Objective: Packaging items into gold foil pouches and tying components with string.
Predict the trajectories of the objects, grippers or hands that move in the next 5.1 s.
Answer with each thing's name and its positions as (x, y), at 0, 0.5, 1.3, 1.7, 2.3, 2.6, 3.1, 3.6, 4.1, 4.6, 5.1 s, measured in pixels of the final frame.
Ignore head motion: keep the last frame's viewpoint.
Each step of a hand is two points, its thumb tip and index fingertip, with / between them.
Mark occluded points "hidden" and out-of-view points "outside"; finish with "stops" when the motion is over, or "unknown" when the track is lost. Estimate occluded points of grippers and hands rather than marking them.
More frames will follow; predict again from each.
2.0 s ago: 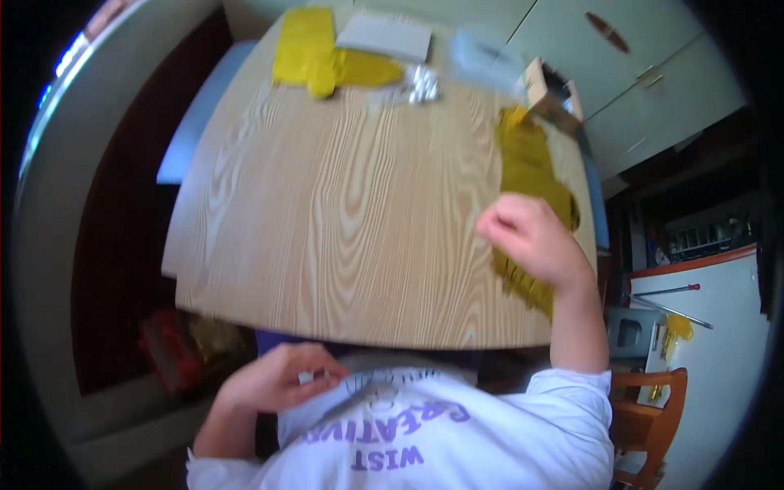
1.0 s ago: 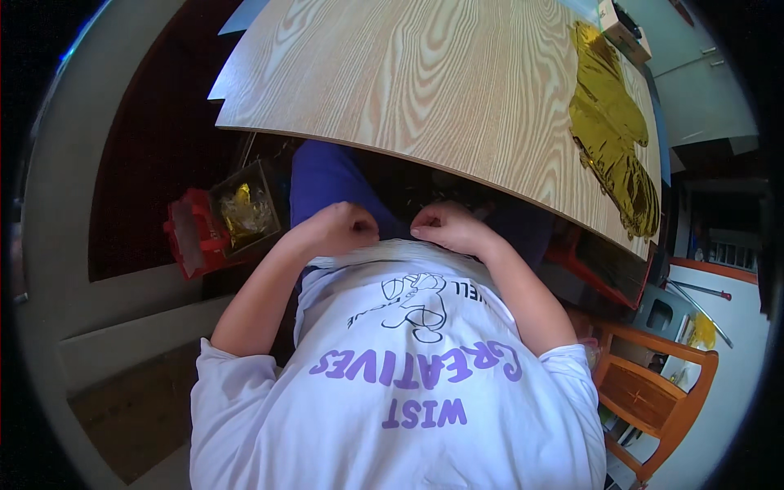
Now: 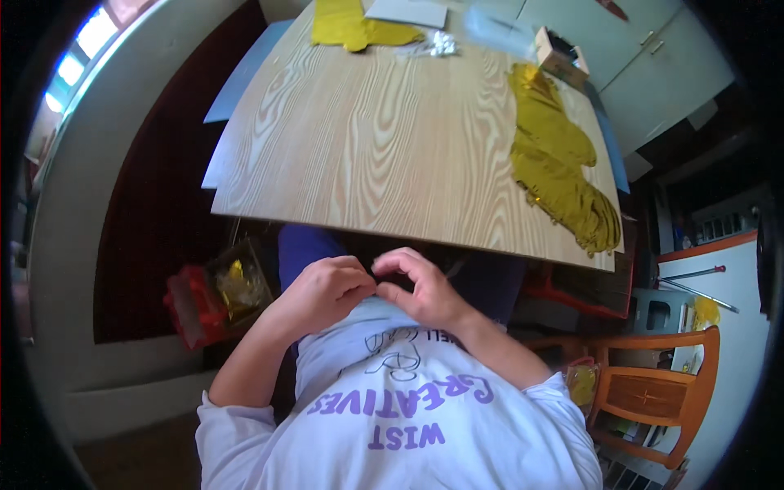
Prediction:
white ribbon string: (370, 280) (371, 272) (369, 271) (380, 274) (383, 255) (389, 253) (361, 233) (407, 281) (403, 255) (366, 222) (402, 259)
left hand: (372, 294)/(373, 286) (351, 270)/(356, 274) (373, 295)/(382, 279) (378, 265)/(381, 256) (376, 259)/(384, 252) (381, 256)/(387, 247) (376, 260)/(382, 248) (397, 284)/(404, 278) (389, 254)/(395, 247) (371, 242)/(380, 233) (392, 257)/(403, 250)
right hand: (386, 281)/(381, 275) (376, 291)/(378, 293) (386, 291)/(395, 285) (386, 313)/(394, 312) (389, 296)/(401, 299) (395, 293)/(403, 294) (393, 272)/(405, 276) (402, 243)/(414, 251) (404, 260)/(413, 262) (390, 264)/(404, 271) (405, 237)/(414, 243)

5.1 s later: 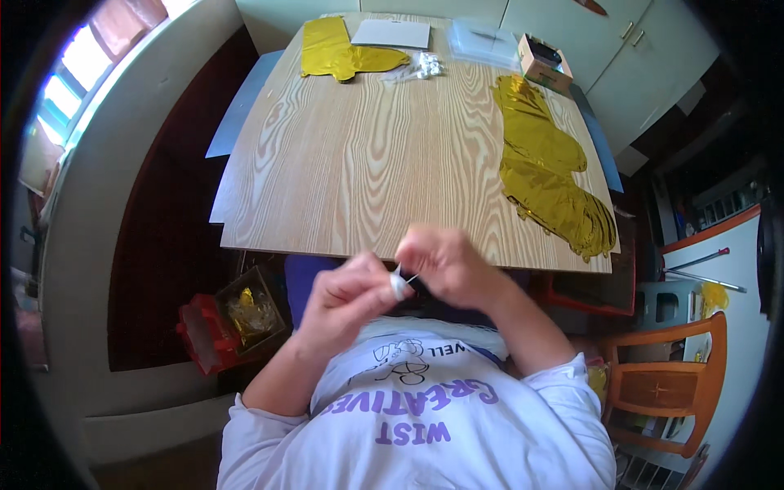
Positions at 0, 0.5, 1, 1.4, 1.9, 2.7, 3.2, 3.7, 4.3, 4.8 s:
white ribbon string: (398, 285) (406, 280) (377, 253) (376, 240) (405, 282) (405, 277) (421, 133) (431, 74) hidden hidden
left hand: (389, 284)/(399, 277) (389, 282)/(399, 277) (375, 263)/(388, 256) (369, 247)/(383, 235) (403, 284)/(408, 286) (396, 282)/(404, 282) (371, 208)/(392, 185) (367, 272)/(384, 250) (357, 317)/(358, 310) (363, 314)/(362, 312)
right hand: (399, 265)/(408, 270) (395, 260)/(404, 266) (381, 285)/(394, 284) (382, 267)/(387, 273) (404, 273)/(421, 280) (413, 290)/(404, 273) (432, 149)/(431, 147) (443, 78)/(444, 81) (419, 316)/(420, 311) (379, 315)/(381, 314)

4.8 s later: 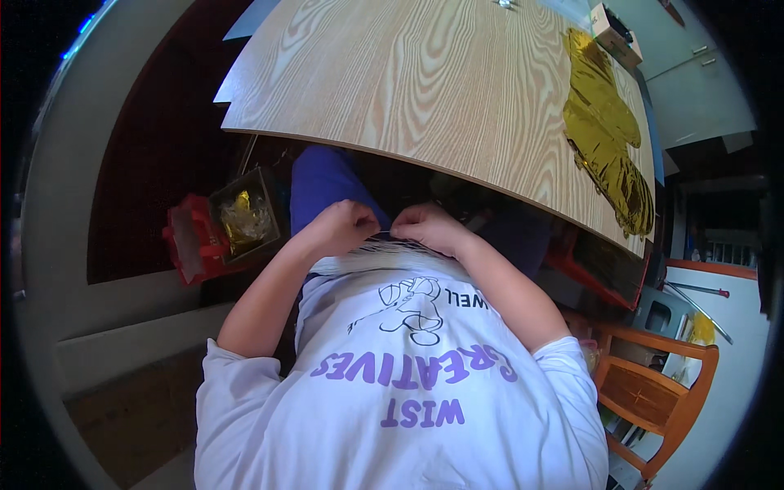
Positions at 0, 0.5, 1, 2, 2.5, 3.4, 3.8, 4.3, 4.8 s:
white ribbon string: (385, 230) (391, 235) (403, 244) (442, 198) (425, 190) (411, 155) (460, 215) (413, 148) (422, 143)
left hand: (375, 229)/(374, 227) (407, 237)/(405, 232) (383, 251)/(380, 263) (421, 205)/(428, 200) (429, 190)/(432, 182) (413, 172)/(421, 164) (435, 202)/(447, 199) (411, 162)/(419, 162) (431, 169)/(441, 167)
right hand: (393, 233)/(394, 233) (420, 224)/(391, 200) (418, 236)/(416, 238) (440, 229)/(449, 232) (425, 257)/(440, 257) (421, 237)/(441, 240) (445, 192)/(460, 201) (423, 224)/(441, 227) (429, 205)/(447, 212)

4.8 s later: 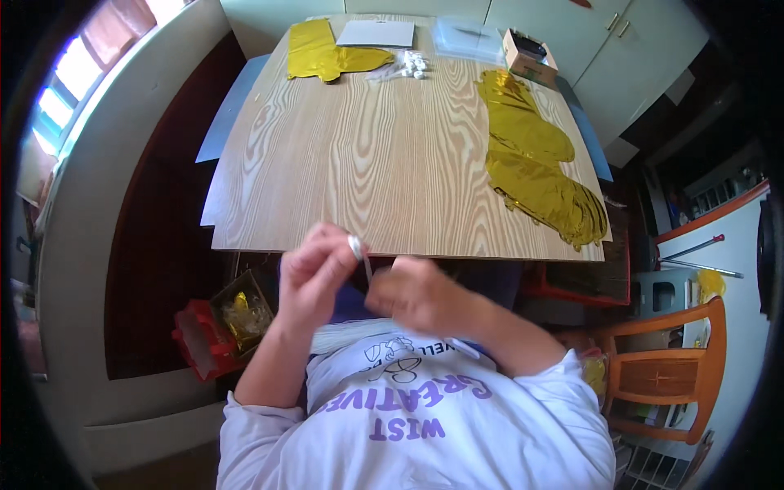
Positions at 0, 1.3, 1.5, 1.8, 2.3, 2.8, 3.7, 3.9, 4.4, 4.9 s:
white ribbon string: (356, 247) (388, 279) (393, 284) (405, 277) (377, 245) (377, 247) (394, 268) (398, 260) (390, 231) (398, 161)
left hand: (365, 267)/(373, 262) (335, 251)/(349, 260) (374, 279)/(382, 283) (389, 274)/(398, 274) (369, 252)/(381, 254) (367, 251)/(385, 248) (384, 263)/(394, 268) (383, 254)/(393, 260) (380, 219)/(387, 227) (366, 184)/(378, 175)
right hand: (374, 292)/(390, 292) (370, 297)/(382, 293) (381, 255)/(389, 255) (387, 249)/(399, 255) (374, 268)/(388, 265) (377, 234)/(385, 245) (405, 270)/(391, 256) (409, 267)/(396, 251) (397, 234)/(396, 218) (404, 154)/(404, 149)

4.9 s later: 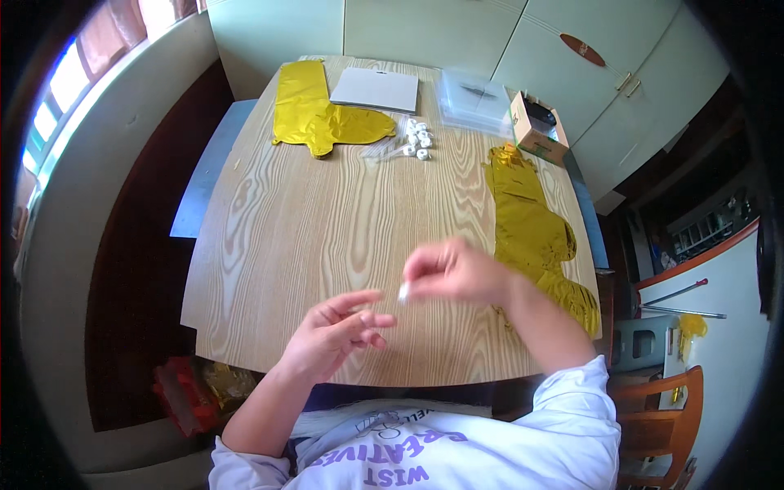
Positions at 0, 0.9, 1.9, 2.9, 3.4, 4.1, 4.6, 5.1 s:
white ribbon string: hidden hidden (352, 400) (350, 426) (339, 438) (372, 426) (340, 406) (377, 431)
left hand: (367, 319)/(379, 303) (331, 394)/(339, 386) (341, 400)/(340, 396) (326, 425)/(335, 429) (344, 433)/(344, 434) (354, 414)/(360, 417) (358, 422)/(357, 420) (370, 430)/(373, 426)
right hand: (412, 284)/(412, 278) (463, 255)/(466, 248) (360, 409)/(359, 404) (363, 444)/(363, 440) (370, 471)/(375, 468) (376, 458)/(383, 452) (368, 452)/(378, 447) (383, 425)/(393, 423)

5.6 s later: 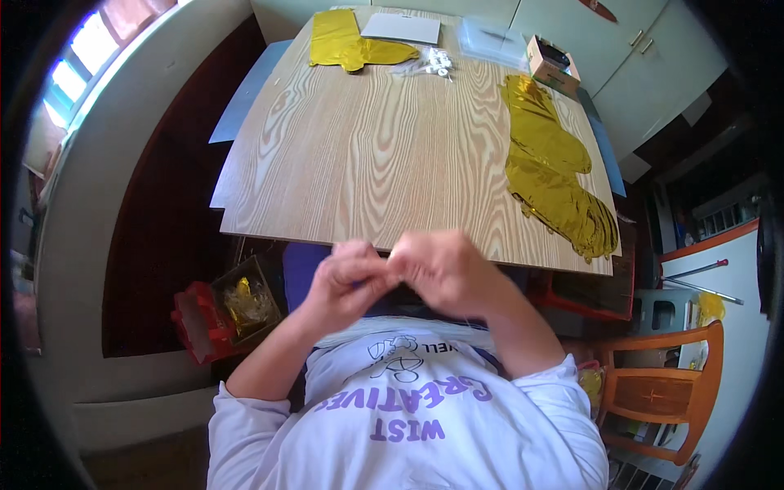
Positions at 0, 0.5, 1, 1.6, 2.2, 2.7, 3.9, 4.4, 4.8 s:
white ribbon string: (370, 249) (348, 220) (376, 265) (372, 255) (378, 255) (402, 263) (397, 247) (388, 247) (395, 236)
left hand: (384, 272)/(388, 266) (355, 238)/(360, 234) (372, 268)/(373, 263) (378, 262)/(385, 254) (377, 258)/(386, 251) (382, 261)/(393, 255) (392, 249)/(400, 247) (376, 248)/(387, 251) (387, 243)/(398, 237)
right hand: (387, 275)/(399, 274) (383, 287)/(394, 291) (386, 263)/(398, 266) (389, 258)/(401, 262) (389, 268)/(401, 270) (387, 253)/(399, 255) (395, 235)/(413, 236) (429, 235)/(428, 227) (401, 258)/(408, 251)

